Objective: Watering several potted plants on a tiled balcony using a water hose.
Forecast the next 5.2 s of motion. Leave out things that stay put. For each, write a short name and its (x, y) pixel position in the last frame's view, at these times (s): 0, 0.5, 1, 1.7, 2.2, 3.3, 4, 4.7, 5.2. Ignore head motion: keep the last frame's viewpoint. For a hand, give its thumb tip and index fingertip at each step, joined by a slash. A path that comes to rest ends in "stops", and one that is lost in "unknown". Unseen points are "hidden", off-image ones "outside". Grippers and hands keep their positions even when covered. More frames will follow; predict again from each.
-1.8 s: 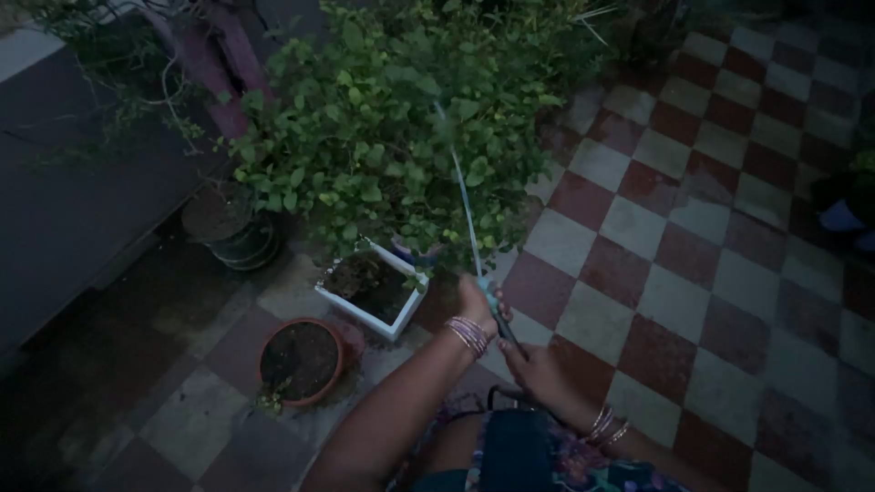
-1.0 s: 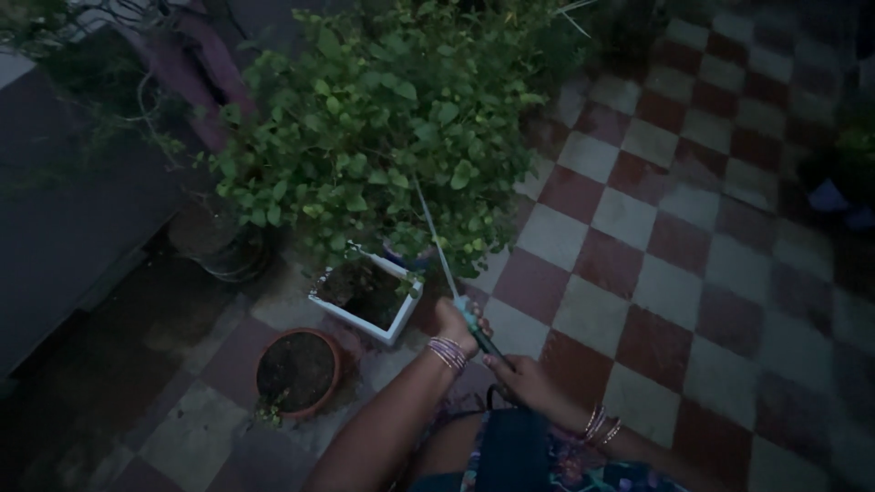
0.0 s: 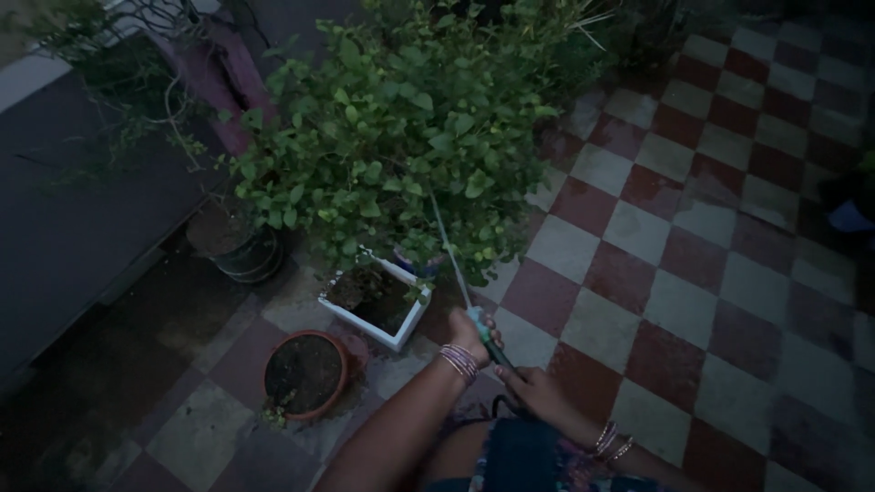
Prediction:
dark water hose with teal nozzle: (494, 350) (490, 343) (498, 330) (524, 326) (531, 327) (501, 346) (514, 338) (517, 346) (542, 342)
left hand: (464, 308)/(482, 313) (456, 301)/(476, 309) (449, 290)/(478, 295) (481, 293)/(503, 295) (490, 296)/(512, 299) (468, 299)/(488, 311) (481, 293)/(500, 300) (481, 297)/(501, 305) (503, 291)/(528, 303)
right hand: (500, 368)/(516, 399) (499, 362)/(515, 388) (508, 346)/(527, 368) (533, 338)/(554, 361) (543, 339)/(564, 365) (508, 365)/(521, 391) (518, 356)/(532, 382) (524, 364)/(525, 390) (548, 362)/(558, 388)

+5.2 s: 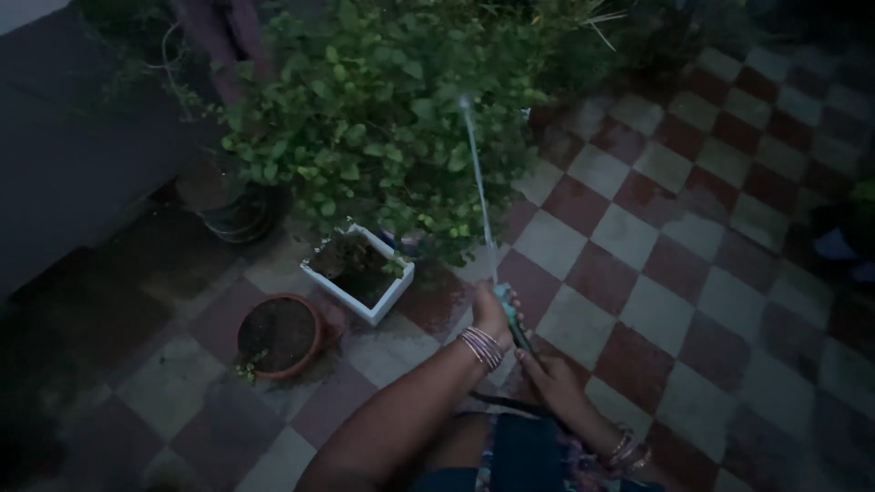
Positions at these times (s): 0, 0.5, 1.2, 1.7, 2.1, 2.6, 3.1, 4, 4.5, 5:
dark water hose with teal nozzle: (518, 333) (537, 340) (563, 348) (569, 347) (562, 349) (559, 347) (549, 336) (515, 330) (490, 323) (474, 311)
left hand: (487, 279)/(510, 293) (489, 297)/(515, 308) (517, 309)/(540, 314) (516, 306)/(549, 315) (514, 312)/(540, 317) (518, 308)/(538, 312) (512, 289)/(535, 298) (479, 284)/(502, 294) (451, 280)/(474, 286) (436, 266)/(457, 272)
right hand: (522, 353)/(528, 380) (548, 354)/(563, 378) (577, 366)/(593, 388) (583, 364)/(597, 391) (576, 365)/(587, 389) (568, 364)/(588, 392) (555, 353)/(567, 379) (520, 347)/(534, 376) (498, 340)/(513, 366) (479, 328)/(501, 357)

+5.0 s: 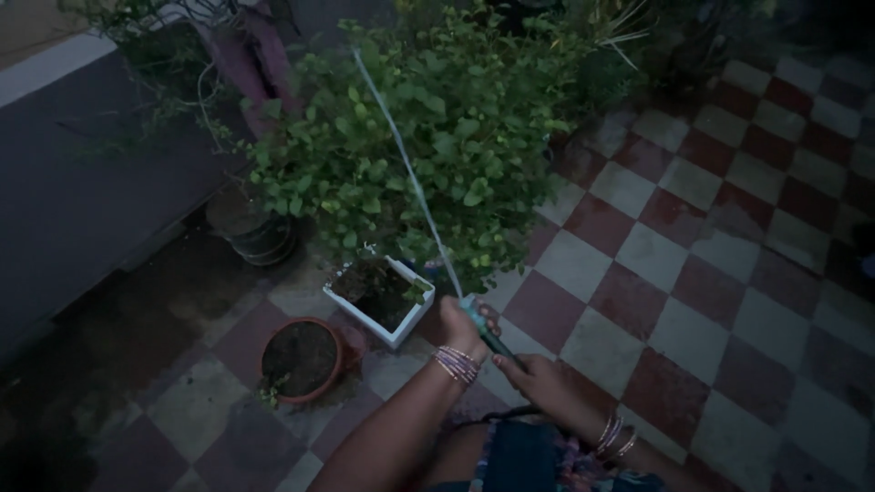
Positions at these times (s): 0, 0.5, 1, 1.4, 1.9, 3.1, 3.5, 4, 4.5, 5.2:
dark water hose with teal nozzle: (492, 342) (463, 364) (461, 363) (480, 354) (491, 356) (497, 354) (495, 351) (490, 349) (502, 347) (527, 346)
left hand: (453, 296)/(474, 302) (419, 322)/(443, 327) (422, 325)/(443, 328) (450, 309)/(466, 316) (462, 304)/(479, 315) (472, 295)/(492, 313) (471, 295)/(494, 313) (466, 296)/(486, 310) (482, 292)/(502, 309) (506, 296)/(523, 311)
right hand: (498, 360)/(520, 389) (470, 383)/(491, 409) (470, 382)/(495, 407) (485, 374)/(505, 403) (495, 375)/(509, 404) (498, 372)/(507, 403) (499, 372)/(511, 404) (494, 367)/(506, 399) (503, 368)/(510, 400) (529, 367)/(538, 398)

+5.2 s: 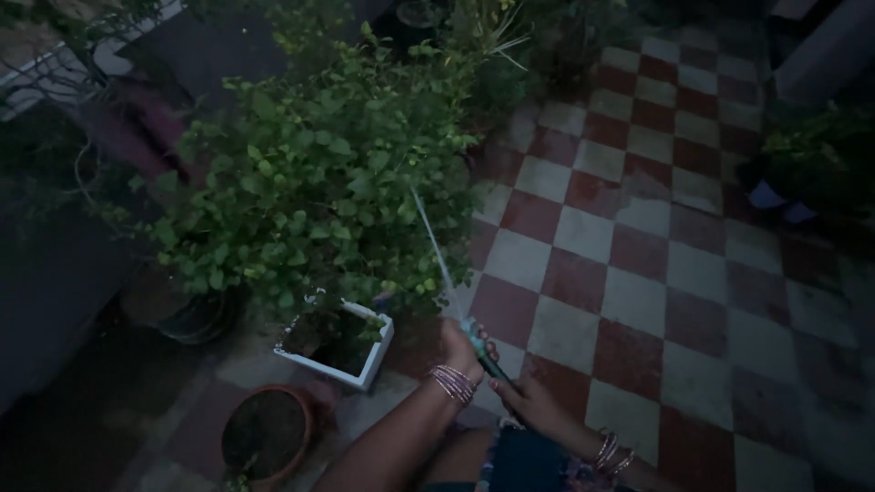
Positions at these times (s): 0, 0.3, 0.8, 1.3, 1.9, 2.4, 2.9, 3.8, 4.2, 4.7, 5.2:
dark water hose with teal nozzle: (488, 362) (505, 349) (521, 326) (532, 320) (528, 322) (500, 347) (502, 350) (451, 374) (450, 368) (425, 370) (444, 378)
left hand: (456, 318)/(475, 329) (468, 308)/(491, 315) (479, 291)/(504, 296) (487, 290)/(516, 293) (486, 291)/(510, 296) (458, 319)/(478, 320) (448, 309)/(483, 317) (406, 334)/(426, 339) (409, 328)/(429, 332) (374, 335)/(398, 336) (412, 340)/(428, 343)
right hand: (495, 383)/(511, 410) (513, 368)/(529, 395) (530, 342)/(550, 367) (543, 335)/(567, 355) (538, 336)/(555, 356) (510, 360)/(539, 388) (508, 368)/(529, 394) (458, 393)/(486, 415) (459, 386)/(486, 416) (429, 387)/(457, 410) (449, 396)/(471, 425)

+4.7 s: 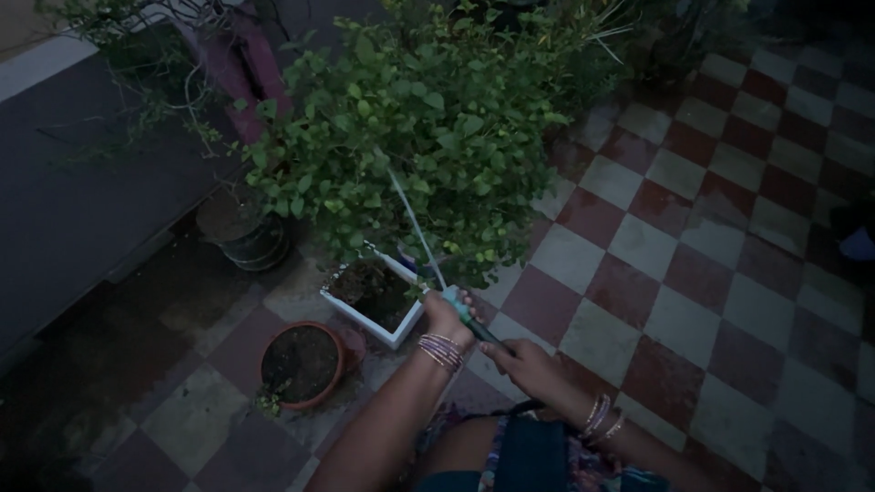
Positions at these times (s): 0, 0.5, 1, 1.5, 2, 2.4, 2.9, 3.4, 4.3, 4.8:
dark water hose with teal nozzle: (480, 331) (495, 343) (496, 344) (500, 348) (483, 350) (495, 344) (520, 342) (539, 336) (566, 339) (570, 333)
left hand: (435, 288)/(459, 294) (468, 302)/(484, 307) (466, 301)/(484, 308) (473, 306)/(489, 312) (446, 311)/(467, 314) (465, 302)/(484, 309) (485, 297)/(509, 307) (506, 295)/(524, 300) (522, 306)/(543, 309) (521, 300)/(544, 304)
right hand: (484, 346)/(505, 374) (498, 359)/(513, 392) (499, 361)/(517, 391) (501, 365)/(517, 396) (486, 366)/(507, 395) (499, 361)/(516, 387) (524, 358)/(533, 385) (546, 349)/(548, 369) (586, 352)/(591, 369) (589, 345)/(598, 363)

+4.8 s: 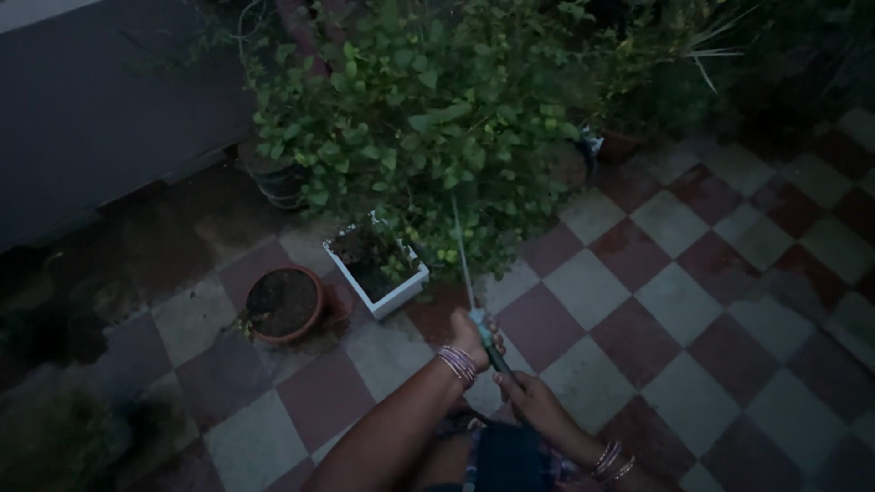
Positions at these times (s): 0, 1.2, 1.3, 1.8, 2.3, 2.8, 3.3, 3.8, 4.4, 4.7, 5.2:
dark water hose with teal nozzle: (495, 357) (491, 345) (487, 342) (456, 314) (446, 307) (417, 291) (409, 290) (393, 292) (376, 284) (390, 283) (392, 287)
left hand: (467, 308)/(485, 319) (463, 299)/(482, 308) (456, 295)/(480, 305) (418, 268)/(443, 276) (429, 257)/(450, 269) (400, 248)/(415, 253) (396, 244)/(410, 251) (373, 243)/(390, 254) (354, 241)/(371, 247) (363, 233)/(385, 244) (370, 235)/(387, 248)
right hand: (500, 374)/(505, 396) (497, 362)/(504, 385) (494, 359)/(501, 381) (459, 328)/(464, 353) (444, 320)/(446, 345) (415, 305)/(419, 330) (407, 302)/(409, 326) (388, 303)/(398, 328) (376, 298)/(387, 321) (389, 299)/(397, 323) (393, 302)/(399, 326)

